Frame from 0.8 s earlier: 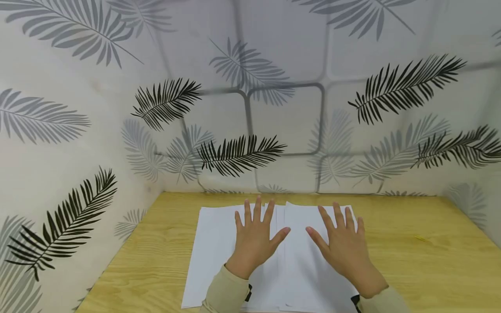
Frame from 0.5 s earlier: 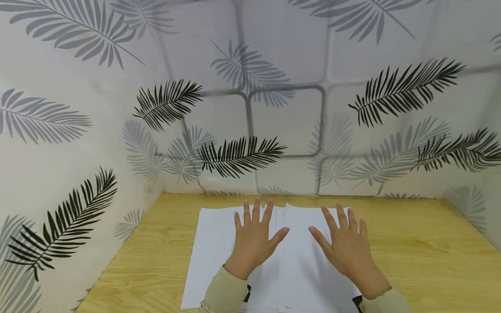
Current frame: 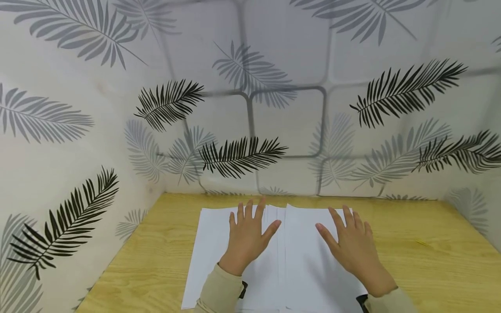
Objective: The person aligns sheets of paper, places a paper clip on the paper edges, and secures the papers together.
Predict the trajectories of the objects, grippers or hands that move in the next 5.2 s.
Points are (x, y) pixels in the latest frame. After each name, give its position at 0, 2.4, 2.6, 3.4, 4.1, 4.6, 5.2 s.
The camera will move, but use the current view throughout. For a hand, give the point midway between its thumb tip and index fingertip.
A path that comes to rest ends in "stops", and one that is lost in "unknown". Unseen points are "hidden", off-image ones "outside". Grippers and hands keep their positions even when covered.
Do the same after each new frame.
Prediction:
left hand: (271, 205) (207, 217) (207, 218) (206, 220) (207, 221) (209, 221) (214, 222)

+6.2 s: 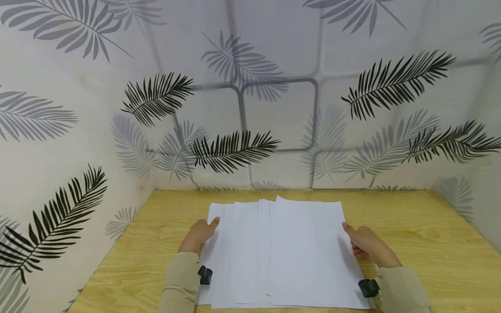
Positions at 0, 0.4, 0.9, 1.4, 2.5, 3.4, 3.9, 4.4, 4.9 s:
left hand: (216, 217) (220, 217) (225, 217) (230, 217) (241, 217) (247, 217) (250, 218) stops
right hand: (341, 227) (339, 226) (338, 227) (335, 227) (329, 227) (321, 227) stops

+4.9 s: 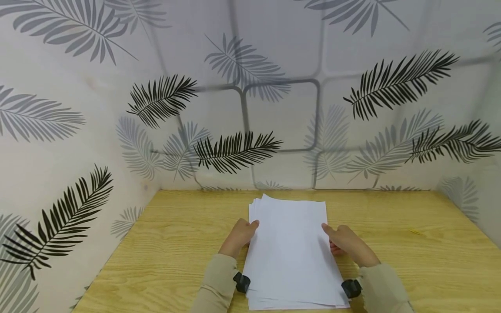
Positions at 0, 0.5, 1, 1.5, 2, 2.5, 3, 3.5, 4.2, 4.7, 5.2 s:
stack of white paper sheets: (292, 252) (292, 252) (292, 252) (293, 250) (293, 244) (294, 239) (294, 222) (296, 197) stops
left hand: (255, 220) (252, 221) (255, 227) (258, 225) (256, 221) (257, 218) (255, 205) (257, 190) (257, 189) (259, 193) (261, 194)
right hand: (323, 228) (323, 228) (322, 229) (322, 233) (323, 235) (325, 230) (325, 210) (329, 194) (327, 193) (326, 194) (320, 196)

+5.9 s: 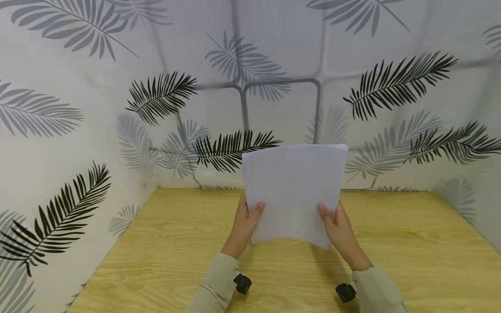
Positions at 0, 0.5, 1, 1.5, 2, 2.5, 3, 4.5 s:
stack of white paper sheets: (292, 194) (292, 195) (292, 197) (292, 196) (292, 194) (293, 197) (299, 207) (306, 255)
left hand: (260, 193) (259, 190) (256, 171) (254, 165) (255, 165) (255, 165) (260, 167) (265, 208)
right hand: (317, 196) (317, 196) (321, 173) (319, 173) (318, 175) (320, 176) (326, 176) (328, 219)

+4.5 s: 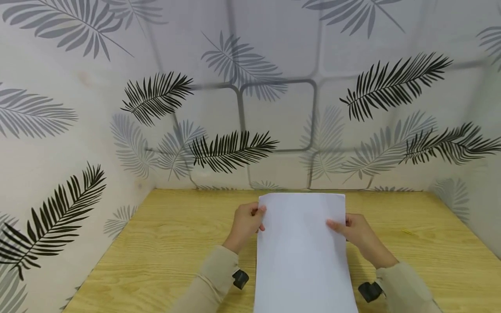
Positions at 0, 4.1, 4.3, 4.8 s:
small yellow paper clip: (407, 233) hidden hidden (398, 199)
right hand: (325, 220) (404, 224) (400, 215) (389, 197)

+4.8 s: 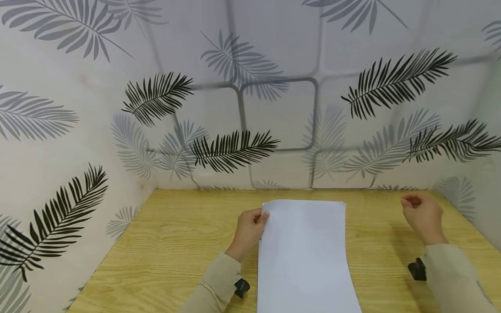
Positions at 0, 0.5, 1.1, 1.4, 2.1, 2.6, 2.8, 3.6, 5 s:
small yellow paper clip: (402, 198) (393, 188) (376, 177) (372, 177) (354, 179) (337, 181) (328, 183) (295, 192) (279, 197)
right hand: (392, 196) (385, 184) (370, 176) (366, 176) (350, 178) (335, 180) (328, 182) (297, 190) (281, 193)

